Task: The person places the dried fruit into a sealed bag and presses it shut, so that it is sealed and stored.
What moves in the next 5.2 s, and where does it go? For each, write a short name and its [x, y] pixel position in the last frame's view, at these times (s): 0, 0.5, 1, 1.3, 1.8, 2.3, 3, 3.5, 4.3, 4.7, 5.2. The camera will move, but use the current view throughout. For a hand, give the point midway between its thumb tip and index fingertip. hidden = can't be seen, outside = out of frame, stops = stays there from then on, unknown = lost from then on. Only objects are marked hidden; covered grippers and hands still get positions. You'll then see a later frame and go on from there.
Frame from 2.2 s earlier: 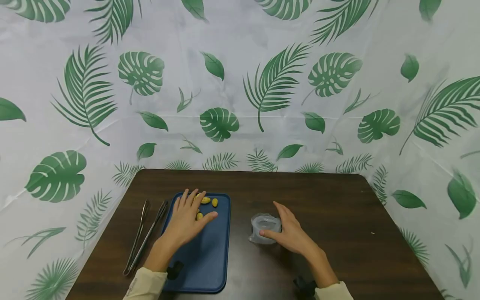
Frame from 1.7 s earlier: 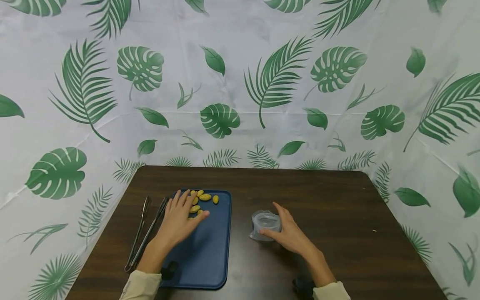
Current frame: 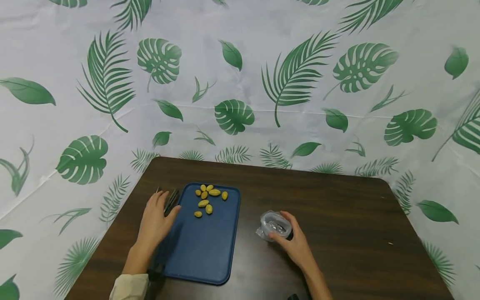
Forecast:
metal tongs: [156, 222] [156, 222] [152, 221] [152, 221] [152, 220] [155, 215] [163, 215] [165, 216] [166, 224] stops
left hand: [175, 198] [166, 199] [161, 202] [158, 204] [157, 206] [163, 201] [176, 202] [180, 207] [182, 219] [182, 222] [184, 224]

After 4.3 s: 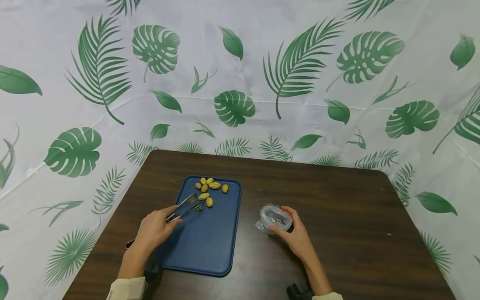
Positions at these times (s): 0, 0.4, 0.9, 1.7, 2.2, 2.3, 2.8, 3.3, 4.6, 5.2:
metal tongs: [167, 219] [167, 221] [168, 222] [169, 219] [174, 216] [176, 216] [185, 217] [193, 216] [215, 220] [222, 220]
small yellow dried fruit: [199, 208] [199, 208] [197, 205] [200, 202] [204, 200] [206, 200] [215, 201] [223, 201] [245, 211] [252, 212]
left hand: [183, 214] [183, 216] [185, 218] [185, 214] [192, 210] [194, 210] [202, 210] [209, 211] [232, 218] [239, 218]

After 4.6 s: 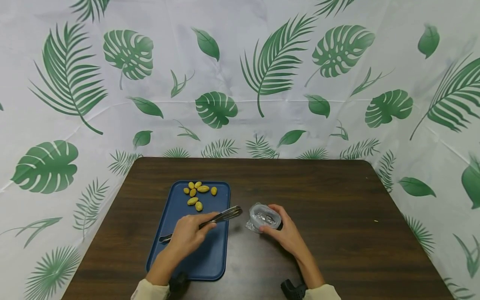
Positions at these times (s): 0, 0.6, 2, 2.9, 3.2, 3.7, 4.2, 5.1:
metal tongs: [203, 223] [210, 222] [221, 218] [227, 217] [229, 217] [230, 216] [228, 214] [216, 214]
small yellow dried fruit: [234, 212] [241, 212] [253, 207] [258, 209] [260, 209] [262, 209] [268, 220] [268, 220]
left hand: [220, 220] [227, 219] [239, 214] [245, 214] [246, 213] [248, 213] [245, 211] [230, 210]

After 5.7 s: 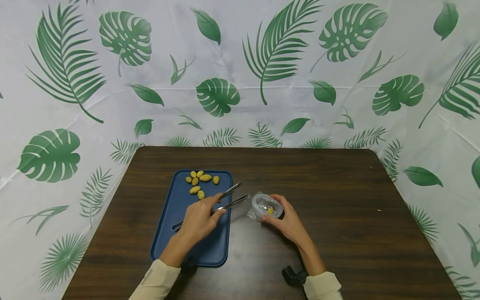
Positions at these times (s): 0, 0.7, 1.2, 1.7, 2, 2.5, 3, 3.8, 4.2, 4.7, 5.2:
metal tongs: [212, 206] [205, 207] [199, 208] [194, 208] [190, 209] [186, 210] [181, 212] [179, 215] stops
left hand: [228, 202] [220, 202] [213, 202] [208, 201] [204, 201] [199, 201] [194, 201] [191, 205] stops

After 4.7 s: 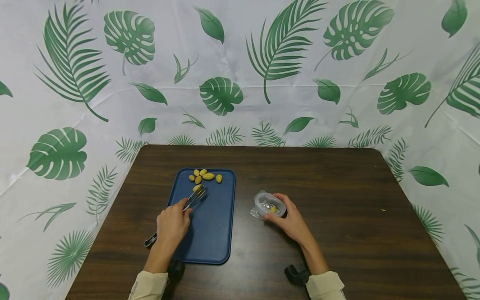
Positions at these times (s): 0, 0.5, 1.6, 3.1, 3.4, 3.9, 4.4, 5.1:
metal tongs: [179, 215] [179, 213] [187, 207] [201, 205] [203, 206] [207, 206] [211, 207] [216, 208]
plump yellow dried fruit: [202, 193] [202, 190] [212, 185] [229, 187] [232, 187] [237, 188] [241, 190] [246, 193]
left hand: [191, 204] [192, 201] [200, 198] [216, 198] [218, 199] [223, 199] [227, 200] [233, 203]

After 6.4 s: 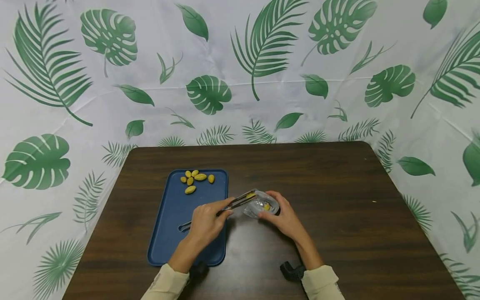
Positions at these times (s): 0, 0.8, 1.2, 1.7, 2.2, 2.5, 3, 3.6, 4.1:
metal tongs: [221, 210] [225, 209] [228, 209] [230, 209] [230, 209] [230, 209] [227, 207] [220, 208] [213, 206]
plump yellow dried fruit: [251, 195] [256, 196] [258, 195] [260, 195] [261, 196] [261, 196] [259, 201] stops
left hand: [237, 205] [242, 205] [245, 204] [247, 204] [247, 204] [246, 203] [242, 201] [236, 201] [228, 199]

